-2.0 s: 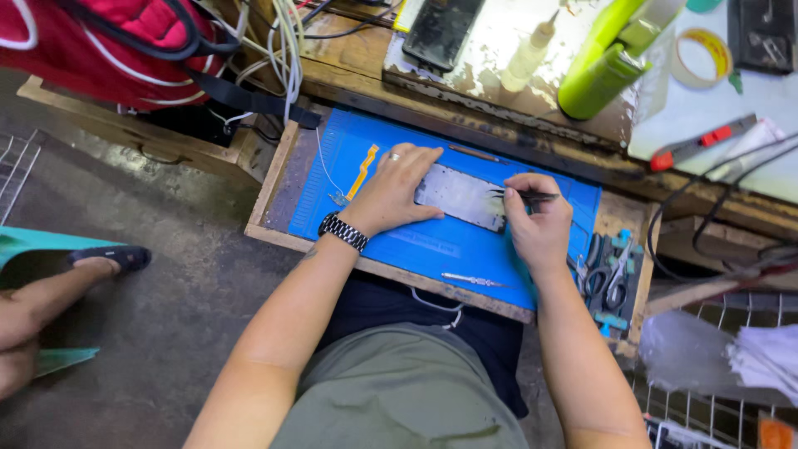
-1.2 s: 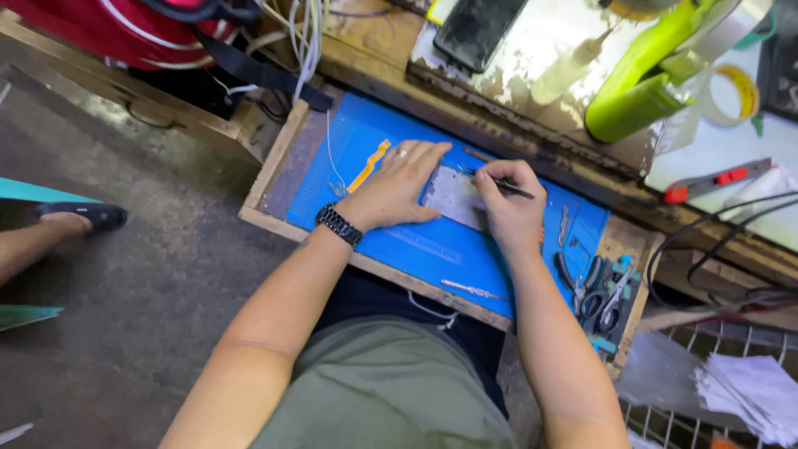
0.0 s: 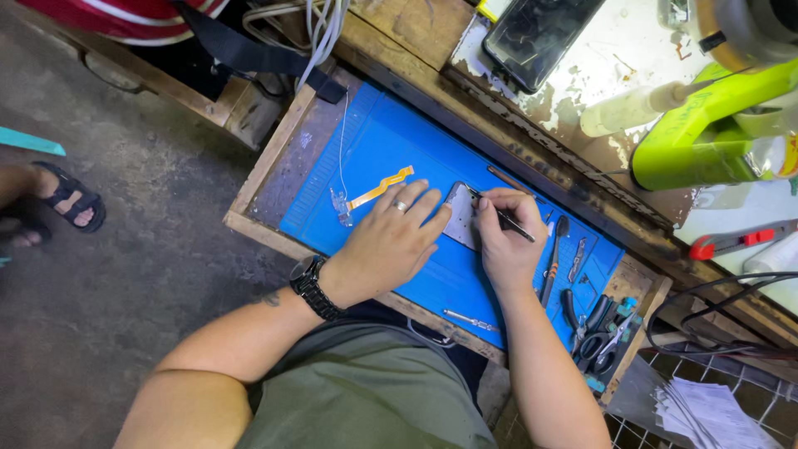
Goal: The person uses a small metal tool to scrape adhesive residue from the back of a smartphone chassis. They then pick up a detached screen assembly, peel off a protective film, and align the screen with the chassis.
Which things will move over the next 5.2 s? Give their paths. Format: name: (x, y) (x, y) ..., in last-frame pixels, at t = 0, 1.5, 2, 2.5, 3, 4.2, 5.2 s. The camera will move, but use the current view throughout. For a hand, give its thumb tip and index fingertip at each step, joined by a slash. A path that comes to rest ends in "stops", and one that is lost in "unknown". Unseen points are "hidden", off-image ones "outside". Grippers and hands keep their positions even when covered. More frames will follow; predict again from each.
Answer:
black tweezers: (504, 217) (501, 215) (489, 218) (485, 221) stops
right hand: (483, 201)/(491, 205) (480, 201)/(490, 204) (471, 203)/(482, 204) (467, 207)/(478, 207) stops

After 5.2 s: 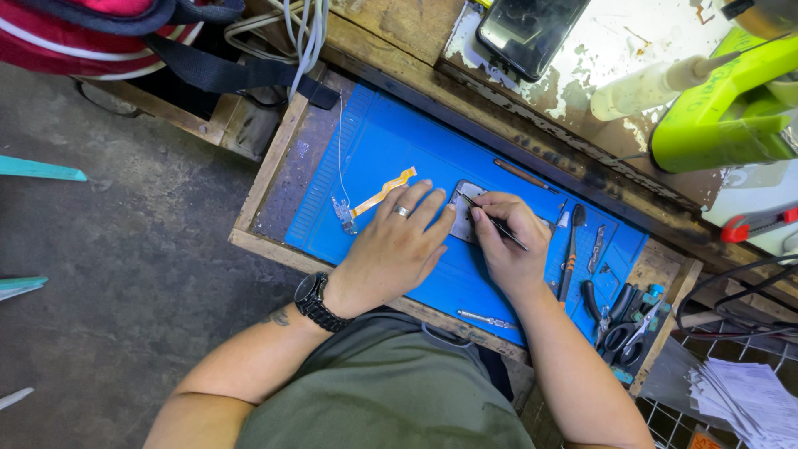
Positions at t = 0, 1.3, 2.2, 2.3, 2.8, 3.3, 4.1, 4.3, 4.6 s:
silver smartphone chassis: (480, 220) (480, 220) (480, 220) (480, 220) (480, 220) (480, 220) (480, 220) (480, 220) (484, 239)
black tweezers: (495, 223) (496, 221) (495, 217) (494, 221) (522, 219) (567, 230) (642, 211) (641, 220) (595, 296)
left hand: (443, 250)/(451, 207) (442, 250)/(450, 207) (442, 251)/(449, 207) (443, 251)/(449, 207) (443, 251)/(450, 208) (487, 259)/(507, 215) (534, 259)/(548, 222) (507, 277)/(551, 223) (500, 273)/(541, 215)
right hand: (474, 209)/(485, 211) (475, 207)/(485, 209) (475, 203)/(483, 205) (474, 204)/(483, 207) (500, 203)/(508, 206) (540, 225)/(549, 230) (622, 204)/(629, 197) (612, 216)/(628, 208) (576, 278)/(589, 280)

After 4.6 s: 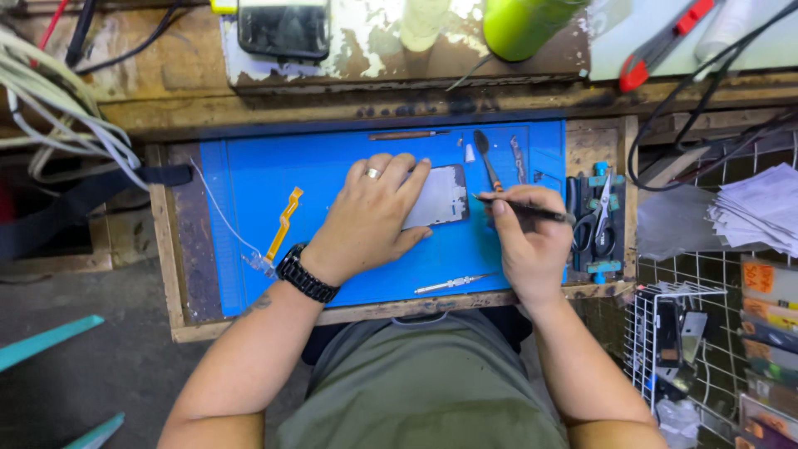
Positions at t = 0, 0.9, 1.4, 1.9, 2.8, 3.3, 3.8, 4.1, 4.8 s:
silver smartphone chassis: (418, 198) (421, 202) (422, 204) (424, 203) (427, 215) (433, 235) (428, 230) stops
black tweezers: (524, 208) (509, 224) (509, 223) (506, 221) (504, 218) (505, 213) (491, 189) stops
left hand: (425, 236)/(425, 164) (427, 238)/(420, 169) (428, 238)/(422, 169) (429, 240)/(423, 171) (439, 247)/(429, 173) (449, 246)/(429, 163) (412, 185)/(402, 179) (411, 183)/(400, 176) (415, 186)/(397, 183)
right hand: (498, 201)/(511, 195) (486, 214)/(494, 213) (485, 213)/(493, 209) (485, 211)/(495, 208) (484, 208)/(494, 203) (481, 204)/(488, 197) (467, 188)/(474, 178) stops

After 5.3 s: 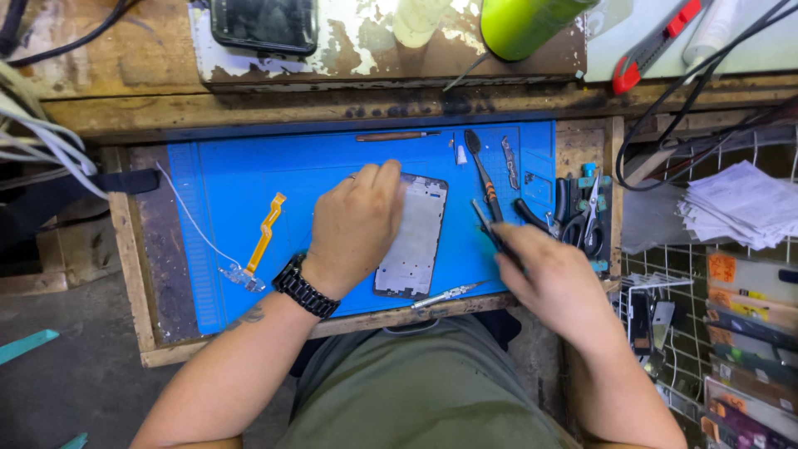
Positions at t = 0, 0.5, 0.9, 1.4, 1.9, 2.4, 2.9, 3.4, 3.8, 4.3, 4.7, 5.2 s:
silver smartphone chassis: (411, 237) (394, 223) (362, 229) (362, 226) (362, 227) (363, 226) (363, 227) stops
black tweezers: (499, 242) (483, 247) (483, 247) (483, 247) (483, 247) (483, 247) (483, 247) (483, 247) hidden hidden hidden hidden
copper-handled scraper knife: (397, 136) (397, 136) (403, 154) (480, 242) (453, 259) (463, 255) (458, 257) (450, 253) (447, 250) (443, 250) (443, 248) (439, 242)
silver precision screwdriver: (448, 296) (448, 296) (448, 296) (448, 296) (448, 296) (448, 296) (448, 296) (448, 296) (448, 296) (448, 296) (448, 296) (439, 272)
left hand: (409, 194)/(395, 176) (413, 245)/(414, 189) (387, 230)/(395, 209) (402, 247)/(393, 185) (400, 246)/(392, 186) (400, 248)/(393, 185) (401, 247)/(394, 186) (400, 237)/(394, 188) (400, 241)/(395, 196) (399, 239)/(393, 196) (398, 234)/(393, 199) (394, 233)/(390, 195)
right hand: (498, 257)/(499, 227) (452, 188)/(435, 160) (427, 159)/(415, 142) (460, 235)/(476, 228) (440, 245)/(454, 243) (447, 241)/(455, 238) (441, 240)/(451, 238) (436, 234)/(444, 232) (433, 228)/(439, 228) (430, 229)/(436, 228) (428, 224)/(434, 225) (425, 219)/(431, 218)

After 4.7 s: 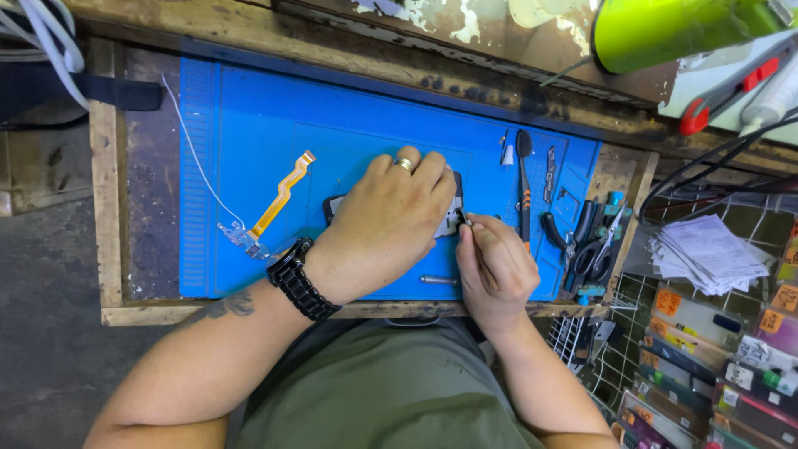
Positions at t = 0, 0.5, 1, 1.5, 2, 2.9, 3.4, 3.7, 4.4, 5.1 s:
copper-handled scraper knife: (481, 254) (479, 247) (475, 251) (476, 252) (477, 248) (476, 251) (475, 242) (473, 243) (475, 233) (497, 220)
left hand: (431, 226)/(439, 187) (430, 224)/(437, 183) (431, 218)/(436, 185) (432, 216)/(438, 186) (432, 221)/(437, 188) (432, 216)/(435, 191) (435, 216)/(436, 193) (435, 218)/(436, 191) (434, 216)/(435, 195) (431, 231)/(424, 222)
right hand: (464, 223)/(473, 226) (463, 217)/(471, 218) (459, 221)/(470, 222) (461, 223)/(472, 226) (461, 216)/(472, 219) (460, 218)/(470, 219) (461, 211)/(470, 213) (458, 212)/(468, 214) (458, 206)/(468, 207) (473, 199)/(483, 199)

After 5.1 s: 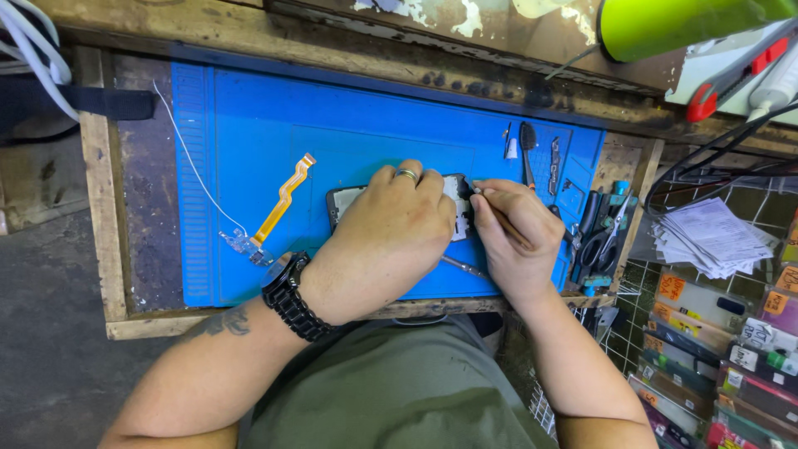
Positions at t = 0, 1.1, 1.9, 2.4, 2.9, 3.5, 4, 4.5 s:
copper-handled scraper knife: (501, 217) (510, 200) (510, 198) (508, 197) (508, 198) (510, 203) (516, 208) (513, 210)
left hand: (435, 230)/(429, 222) (429, 238)/(423, 222) (430, 235)/(423, 217) (431, 237)/(424, 219) (436, 246)/(429, 219) (441, 250)/(433, 220) (435, 241)/(428, 220) (436, 244)/(430, 219)

